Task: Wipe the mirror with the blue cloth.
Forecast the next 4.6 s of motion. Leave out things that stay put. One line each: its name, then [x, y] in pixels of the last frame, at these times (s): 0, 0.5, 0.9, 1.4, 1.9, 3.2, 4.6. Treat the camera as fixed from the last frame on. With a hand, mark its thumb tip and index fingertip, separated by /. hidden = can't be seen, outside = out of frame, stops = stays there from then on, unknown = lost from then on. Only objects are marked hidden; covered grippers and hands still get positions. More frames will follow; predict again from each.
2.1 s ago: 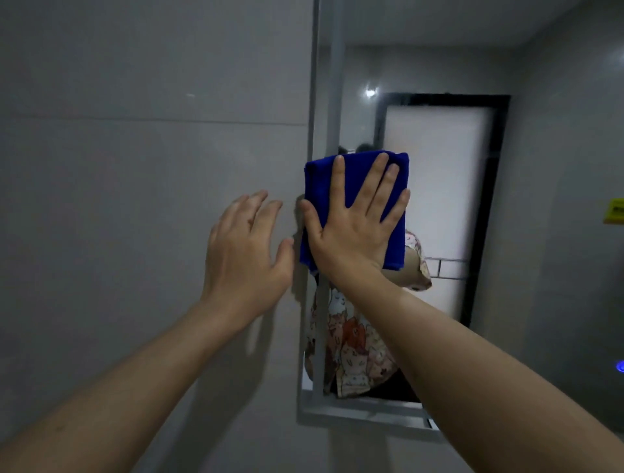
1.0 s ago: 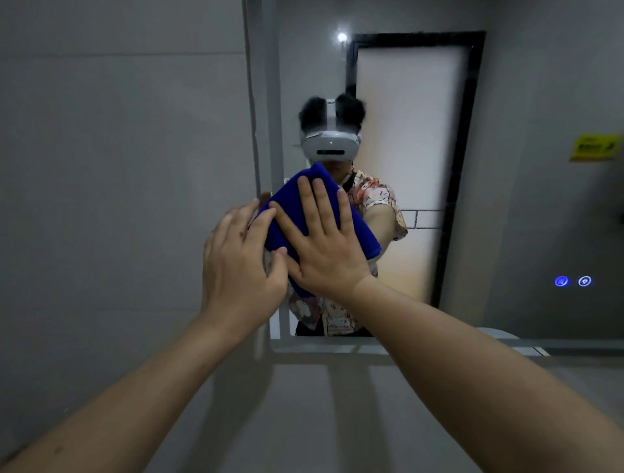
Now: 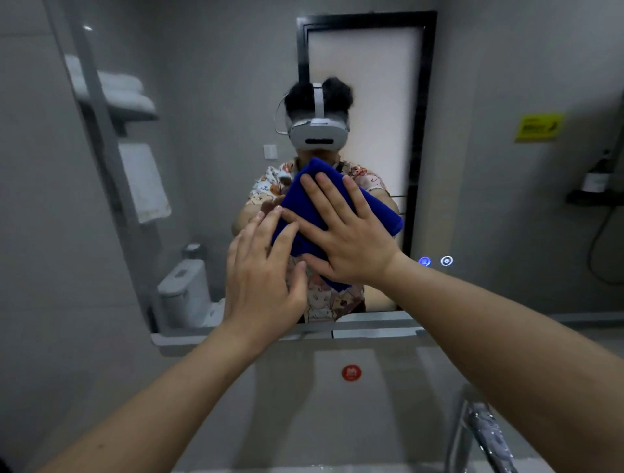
blue cloth: [333, 222] [369, 221] [382, 222] [439, 216] [559, 225] outside [408, 319]
left hand: [299, 264]/[292, 224] [346, 274]/[337, 232] [355, 272]/[347, 229] [438, 276]/[426, 234] [563, 285]/[557, 243] [620, 327]/[614, 290] [348, 363]/[338, 326]
right hand: [300, 247]/[290, 199] [334, 244]/[324, 197] [351, 248]/[340, 202] [411, 234]/[411, 184] [534, 241]/[540, 195] outside [376, 332]/[383, 295]

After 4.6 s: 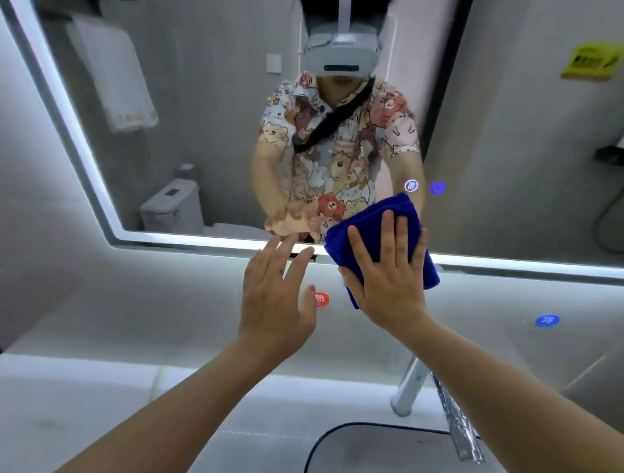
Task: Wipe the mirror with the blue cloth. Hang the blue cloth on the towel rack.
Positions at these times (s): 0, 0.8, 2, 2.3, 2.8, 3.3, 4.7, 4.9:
blue cloth: [382, 251] [274, 229] [132, 241] [106, 276] [154, 309] [182, 440] outside outside
left hand: [310, 287]/[304, 248] [210, 266]/[202, 228] outside outside outside outside/[20, 276] outside outside
right hand: [346, 261]/[360, 222] [239, 249]/[237, 208] [122, 264]/[98, 256] [92, 269]/[63, 260] [110, 287]/[108, 253] [149, 382]/[150, 355] outside/[89, 461] [66, 437]/[69, 428]

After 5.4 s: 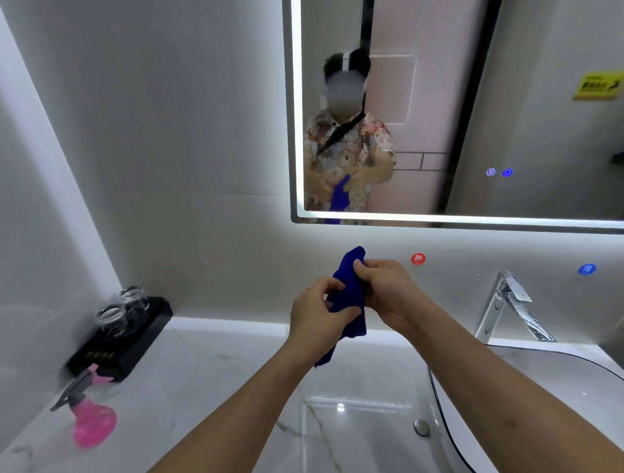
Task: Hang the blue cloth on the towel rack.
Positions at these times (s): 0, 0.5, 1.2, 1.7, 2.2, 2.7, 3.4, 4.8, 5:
blue cloth: [345, 300] [338, 329] [296, 305] [173, 320] outside outside outside outside outside
left hand: [357, 308]/[346, 284] [333, 287]/[330, 286] [210, 239]/[211, 238] [7, 247]/[17, 242] unknown
right hand: [355, 264]/[345, 271] [339, 279]/[333, 272] [342, 240]/[327, 239] [262, 232]/[231, 240] [33, 184]/[15, 196] outside outside outside outside

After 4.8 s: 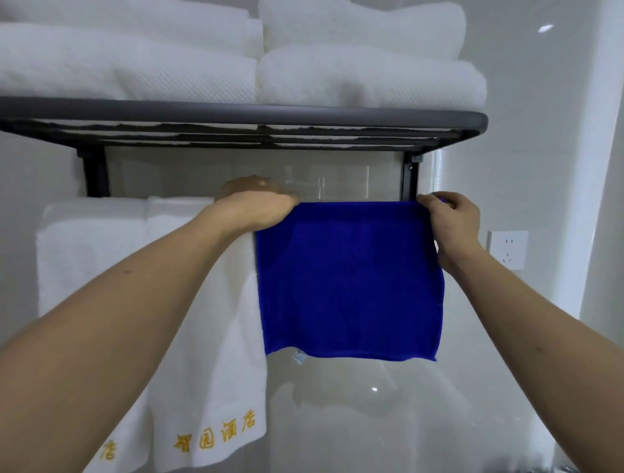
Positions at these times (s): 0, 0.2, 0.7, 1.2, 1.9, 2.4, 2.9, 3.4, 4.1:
blue cloth: [349, 278] [344, 275] [342, 276] [343, 274] [348, 274] [348, 266] [345, 257] stops
left hand: [295, 192]/[279, 216] [295, 191]/[275, 218] [291, 188]/[270, 216] [265, 273]/[280, 279] [288, 233]/[288, 229] [288, 242]/[282, 235] [276, 262]/[280, 258] [249, 238]/[270, 235] [273, 273]/[254, 243]
right hand: [420, 197]/[422, 195] [417, 200]/[414, 200] [434, 213]/[411, 214] [408, 228]/[412, 215] [412, 239]/[416, 223] [410, 256]/[414, 246] [415, 252]/[419, 242] [428, 220]/[418, 232] [428, 271]/[433, 271]

